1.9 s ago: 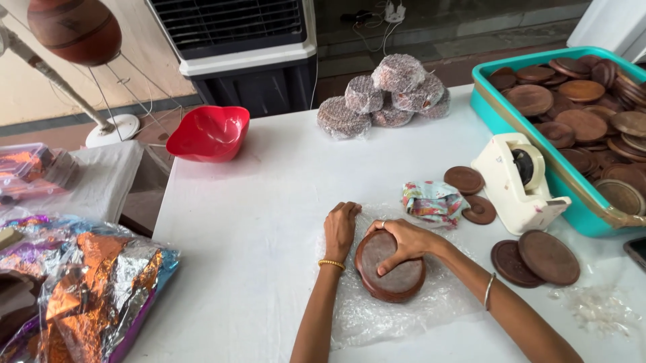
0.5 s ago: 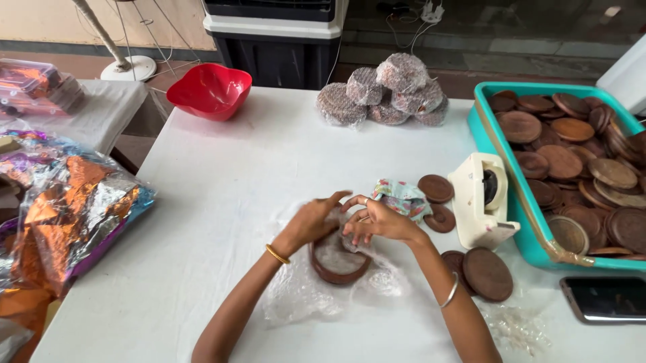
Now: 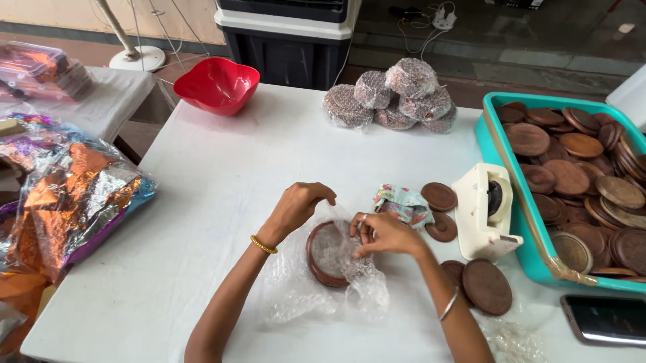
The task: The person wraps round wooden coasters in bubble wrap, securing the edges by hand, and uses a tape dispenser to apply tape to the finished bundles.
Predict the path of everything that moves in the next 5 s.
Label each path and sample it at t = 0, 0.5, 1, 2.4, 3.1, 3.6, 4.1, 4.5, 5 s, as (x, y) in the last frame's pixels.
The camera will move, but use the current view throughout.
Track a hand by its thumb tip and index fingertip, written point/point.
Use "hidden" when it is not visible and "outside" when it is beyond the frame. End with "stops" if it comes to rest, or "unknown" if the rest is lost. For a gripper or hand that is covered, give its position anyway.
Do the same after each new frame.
round wooden coaster: (335, 254) (330, 253) (333, 254) (337, 253) (341, 253) (338, 257) (343, 257) (346, 249) (346, 246)
bubble wrap sheet: (325, 270) (318, 268) (328, 267) (344, 269) (348, 269) (346, 271) (348, 273) (349, 262) (347, 259)
left hand: (323, 198)/(332, 200) (270, 273)/(247, 264) (301, 267)/(301, 256) (349, 258)/(327, 230) (341, 256)/(328, 231) (344, 260)/(334, 228) (353, 286)/(332, 228) (356, 278)/(336, 223) (355, 277)/(333, 224)
right hand: (356, 257)/(358, 234) (339, 250)/(334, 229) (336, 242)/(337, 232) (348, 267)/(339, 223) (338, 258)/(344, 231) (345, 269)/(345, 236) (356, 278)/(348, 236) (516, 217)/(529, 201) (520, 214)/(521, 226)

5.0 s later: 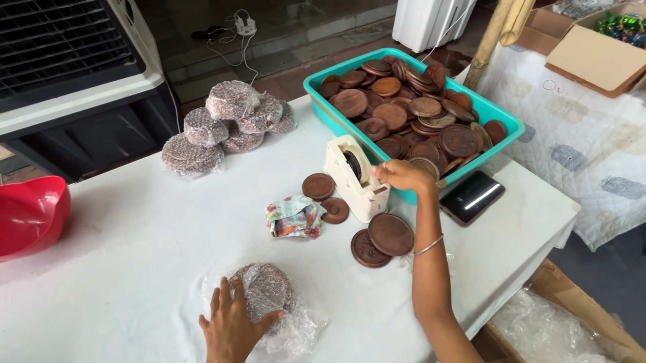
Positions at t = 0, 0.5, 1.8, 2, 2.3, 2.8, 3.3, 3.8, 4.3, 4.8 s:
right hand: (373, 171)/(381, 178) (376, 174)/(381, 175) (379, 195)/(386, 198) (381, 203)/(387, 207) (385, 202)/(389, 204) (365, 223)/(366, 219) (251, 295)/(262, 284) (256, 296)/(274, 278) (278, 284)/(298, 256) (259, 292)/(251, 247)

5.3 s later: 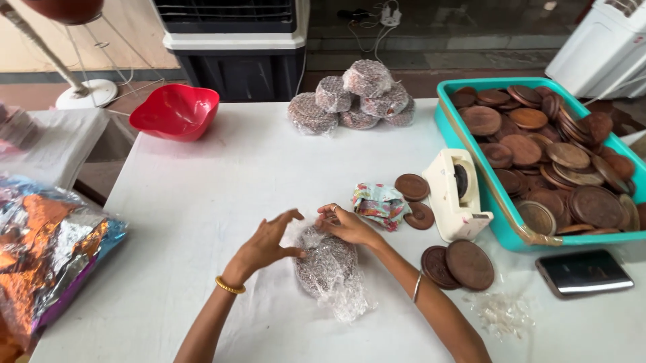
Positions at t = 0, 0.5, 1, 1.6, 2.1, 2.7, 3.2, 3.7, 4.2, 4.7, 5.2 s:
round wooden coaster: (327, 264) (326, 258) (328, 259) (328, 260) (330, 263) (329, 263) (330, 260) (331, 257) (333, 252) (334, 250) (332, 246)
bubble wrap sheet: (331, 269) (330, 263) (331, 264) (332, 265) (334, 268) (336, 271) (335, 268) (336, 265) (335, 260) stops
left hand: (306, 259)/(301, 219) (290, 238)/(278, 200) (298, 223)/(294, 200) (299, 225)/(293, 204) (317, 231)/(306, 201) (306, 223)/(304, 204) (311, 235)/(316, 227) (327, 242)/(323, 232) (333, 250)/(323, 235) (330, 248)/(323, 235) (331, 252)/(323, 230)
right hand: (316, 234)/(318, 216) (314, 236)/(321, 203) (309, 233)/(316, 207) (314, 229)/(315, 228) (315, 236)/(309, 212) (330, 238)/(311, 235) (334, 249)/(326, 241) (359, 257)/(335, 247) (468, 198)/(468, 186) (474, 197)/(481, 206) (480, 196)/(482, 202)

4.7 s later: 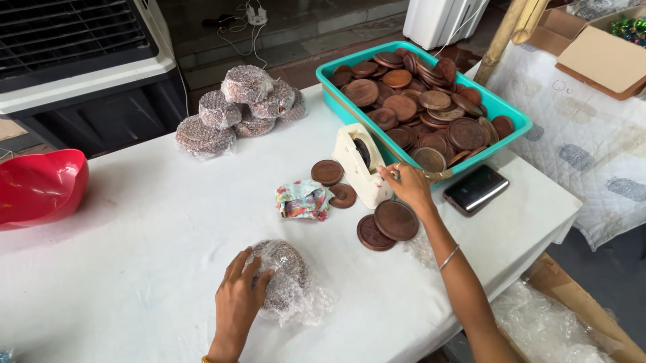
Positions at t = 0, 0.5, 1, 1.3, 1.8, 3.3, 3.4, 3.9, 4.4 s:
left hand: (270, 272)/(257, 262) (272, 274)/(256, 257) (272, 276)/(256, 259) (274, 281)/(260, 262) (281, 278)/(261, 262) (283, 285)/(267, 265) (284, 285)/(265, 264) (287, 283)/(267, 262) (291, 314)/(293, 289)
right hand: (378, 168)/(387, 173) (382, 164)/(386, 169) (390, 180)/(390, 185) (391, 185)/(389, 182) (267, 253)/(273, 253) (319, 271)/(298, 245) (313, 275)/(296, 270) (314, 288)/(301, 294) (306, 281)/(299, 270)

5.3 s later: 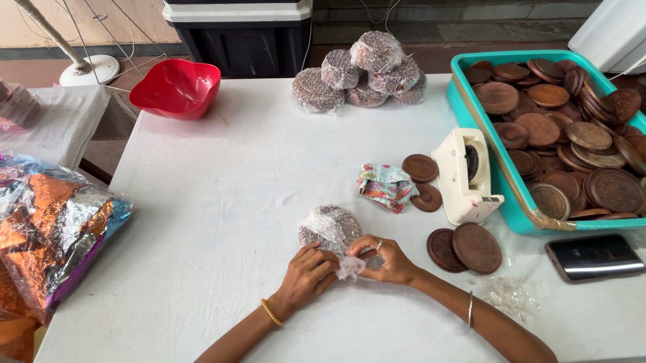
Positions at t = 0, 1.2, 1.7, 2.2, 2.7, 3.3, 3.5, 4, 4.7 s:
left hand: (336, 275)/(336, 269) (335, 281)/(339, 272) (333, 284)/(333, 265) (334, 281)/(338, 272) (336, 275)/(321, 231) (339, 277)/(333, 240) (339, 277)/(333, 239) (340, 275)/(320, 227) (340, 276)/(335, 234)
right hand: (355, 275)/(353, 254) (351, 284)/(341, 265) (352, 270)/(347, 267) (343, 273)/(345, 262) (332, 267)/(342, 251) (330, 264)/(336, 240) (329, 262)/(334, 241) (329, 259)/(322, 208) (341, 238)/(331, 206)

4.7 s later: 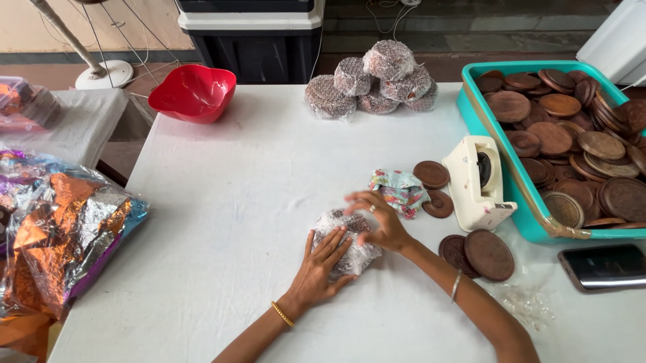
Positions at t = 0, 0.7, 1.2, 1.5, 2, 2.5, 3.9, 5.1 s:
right hand: (358, 242)/(347, 209) (349, 264)/(357, 246) (422, 228)/(437, 204) (519, 188)/(530, 180) (503, 183)/(506, 192) (501, 190)/(502, 198) (355, 233)/(367, 229) (465, 183)/(481, 170)

